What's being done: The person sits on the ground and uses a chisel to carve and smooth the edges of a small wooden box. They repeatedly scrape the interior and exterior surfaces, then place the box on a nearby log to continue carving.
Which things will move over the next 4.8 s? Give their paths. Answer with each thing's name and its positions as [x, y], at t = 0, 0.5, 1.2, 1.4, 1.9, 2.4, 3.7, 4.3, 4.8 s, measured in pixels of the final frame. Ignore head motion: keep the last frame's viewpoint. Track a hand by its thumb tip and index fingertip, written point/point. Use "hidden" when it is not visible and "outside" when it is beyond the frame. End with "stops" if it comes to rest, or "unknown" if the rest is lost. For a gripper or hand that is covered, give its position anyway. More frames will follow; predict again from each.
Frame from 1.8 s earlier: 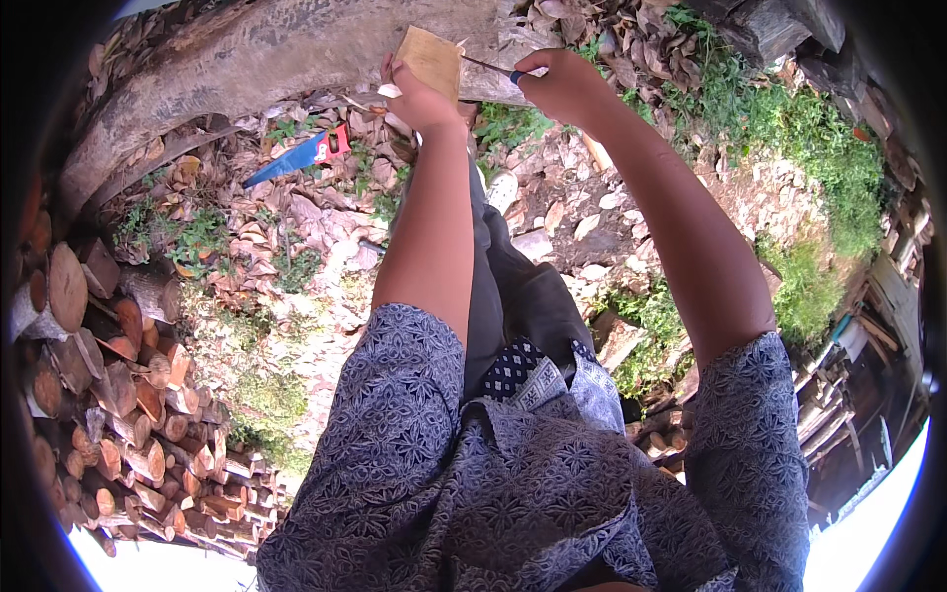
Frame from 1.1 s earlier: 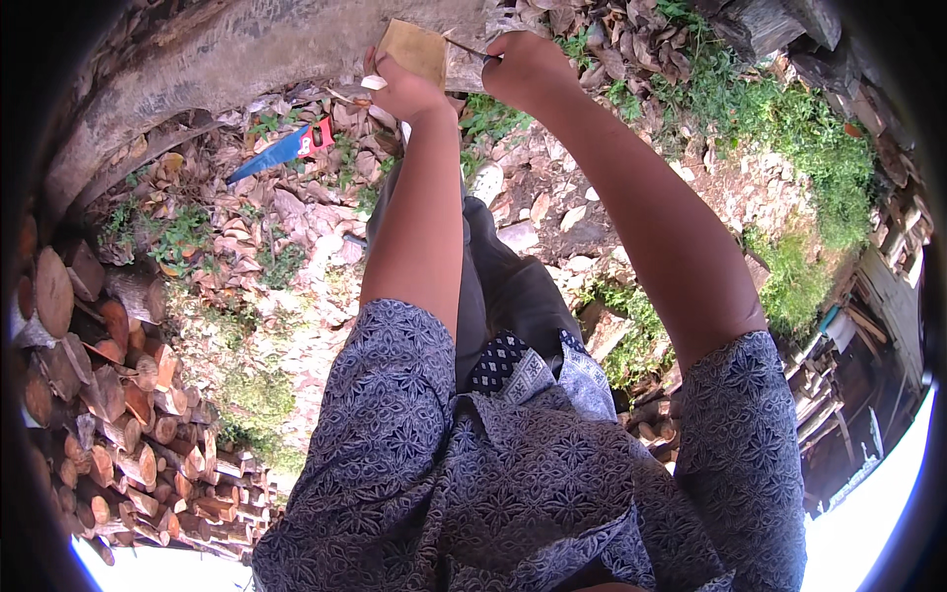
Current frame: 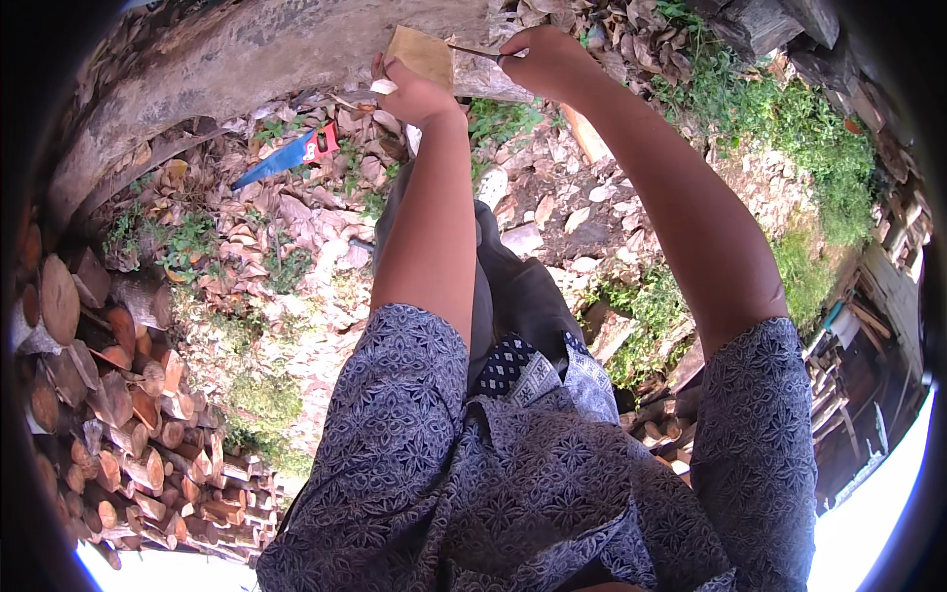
right hand: [502, 62]/[506, 52] [513, 55]/[507, 54] [496, 75]/[499, 61] [518, 75]/[508, 60] [501, 68]/[502, 56] [509, 77]/[506, 64] [501, 69]/[505, 62] [510, 75]/[507, 63] [493, 60]/[497, 48]

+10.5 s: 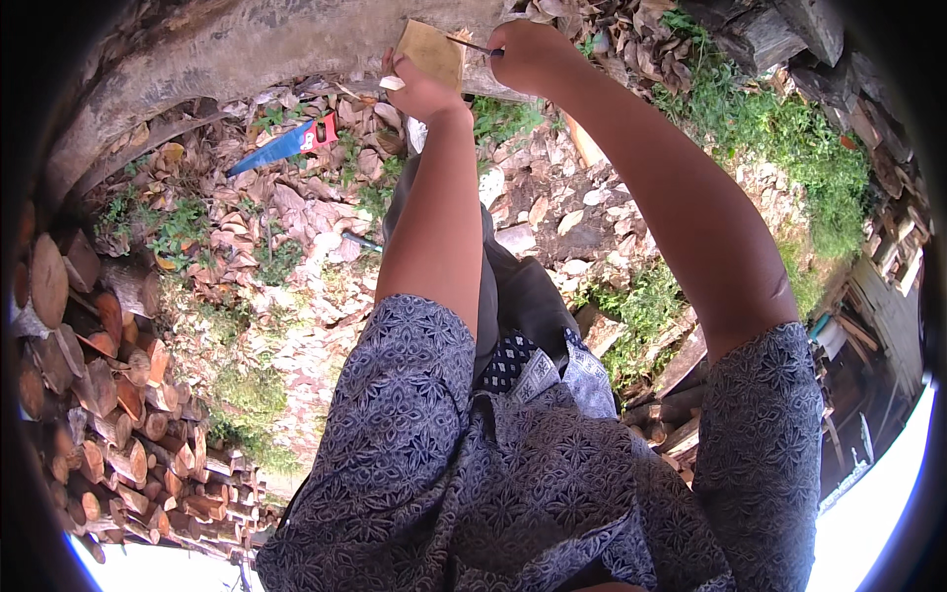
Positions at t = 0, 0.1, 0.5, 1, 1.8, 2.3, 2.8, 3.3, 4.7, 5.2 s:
blue-handled chisel: [490, 52] [482, 48] [490, 51] [495, 49] [484, 50] [500, 58] [487, 53] [477, 52] [501, 70] [467, 53]
right hand: [493, 53]/[495, 37] [486, 50]/[489, 37] [495, 60]/[497, 48] [500, 55]/[499, 39] [486, 60]/[491, 48] [504, 67]/[505, 52] [502, 75]/[498, 57] [485, 67]/[487, 53] [513, 79]/[506, 67] [497, 88]/[491, 73]

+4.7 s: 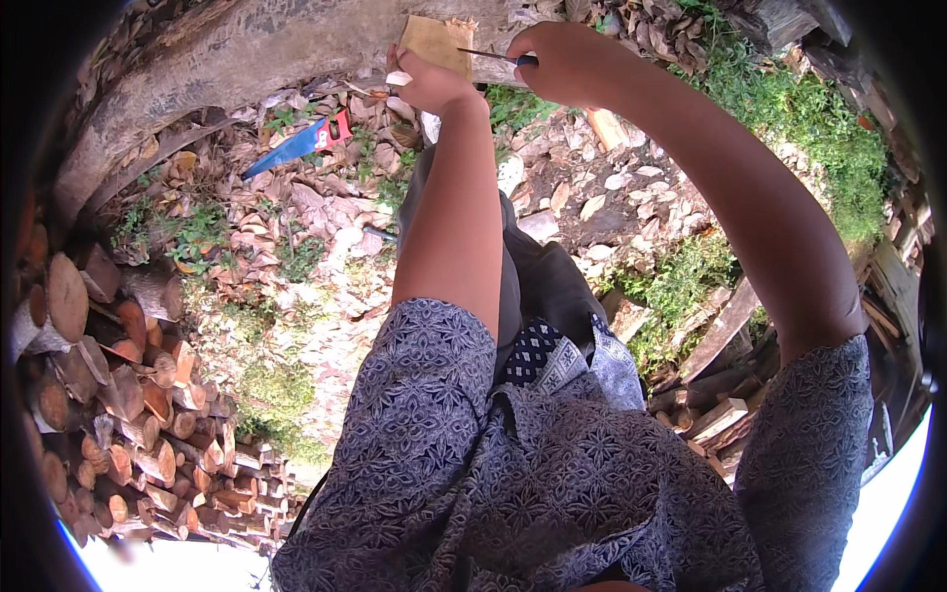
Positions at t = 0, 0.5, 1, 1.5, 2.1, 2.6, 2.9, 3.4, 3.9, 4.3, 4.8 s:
blue-handled chisel: [512, 59] [475, 43] [479, 49] [520, 69] [519, 63] [491, 56] [471, 42] [524, 83] [518, 69] [514, 60] [493, 48]
left hand: [400, 53]/[411, 51] [394, 56]/[416, 50] [392, 54]/[402, 61] [396, 54]/[412, 55] [395, 54]/[412, 55] [390, 53]/[402, 62] [385, 63]/[409, 50] [394, 53]/[399, 67] [397, 56]/[405, 73] [396, 56]/[404, 59] [398, 55]/[403, 70]
right hand: [525, 69]/[517, 56] [509, 78]/[502, 62] [510, 74]/[501, 62] [530, 83]/[523, 70] [546, 69]/[545, 70] [518, 77]/[511, 63] [489, 73]/[489, 63] [539, 92]/[529, 83] [530, 80]/[521, 65] [528, 70]/[520, 57] [517, 80]/[521, 65]

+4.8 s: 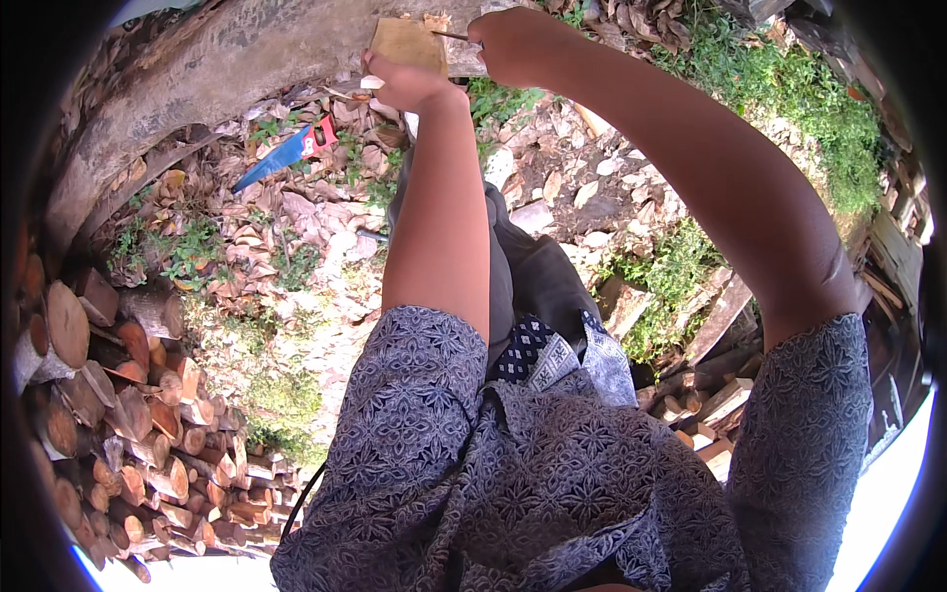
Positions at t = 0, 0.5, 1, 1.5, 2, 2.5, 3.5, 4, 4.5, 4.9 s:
blue-handled chisel: [468, 38] [491, 45] [465, 46] [478, 44] [498, 53] [484, 47] [486, 42] [472, 34] [476, 43] [514, 67]
right hand: [494, 68]/[498, 53] [520, 55]/[516, 54] [504, 75]/[494, 64] [504, 66]/[493, 50] [514, 63]/[506, 51] [500, 58]/[493, 47] [496, 58]/[494, 42] [481, 52]/[480, 34] [485, 65]/[481, 44] [533, 84]/[523, 68]

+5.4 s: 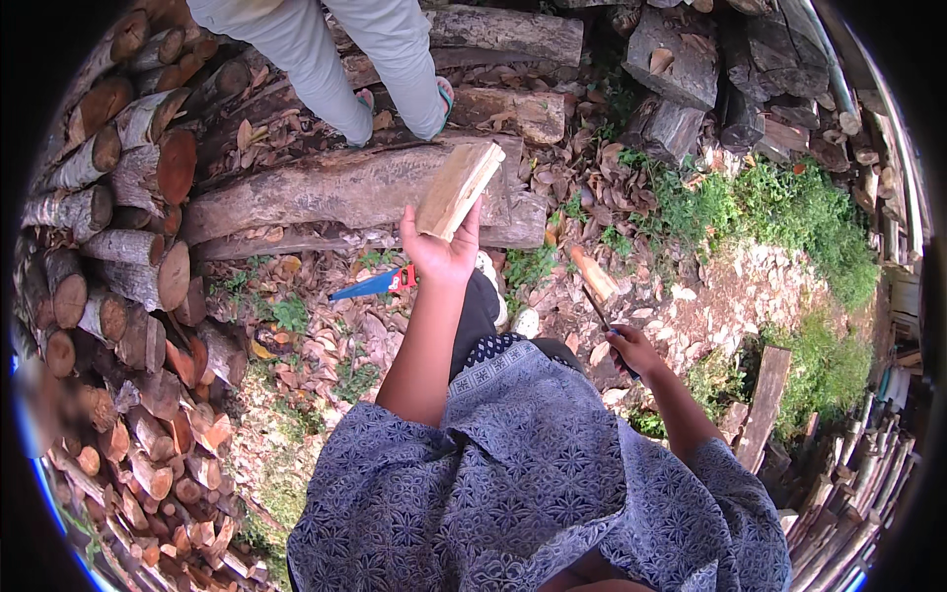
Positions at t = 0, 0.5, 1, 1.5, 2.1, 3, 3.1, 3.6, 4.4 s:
light wooden block: [459, 191] [280, 138] [123, 241] [291, 293] [314, 264] [331, 302] [385, 319] [345, 397] [229, 430]
blue-handled chisel: [607, 326] [652, 372] [597, 310] [403, 233] [394, 260] [462, 313] [494, 311] [451, 385] [283, 370]
left hand: [407, 206]/[441, 179] [200, 181]/[247, 110] [67, 299]/[94, 209] [195, 260]/[274, 240] [273, 240]/[343, 222] [258, 308]/[333, 239] [308, 323]/[388, 253] [287, 418]/[321, 339] [201, 452]/[210, 399]
right hand: [608, 334]/[605, 330] [649, 370]/[643, 372] [589, 324]/[607, 296] [354, 368]/[363, 244] [374, 360]/[373, 281] [542, 344]/[480, 313] [574, 330]/[516, 302] [510, 365]/[454, 369] [320, 403]/[295, 363]

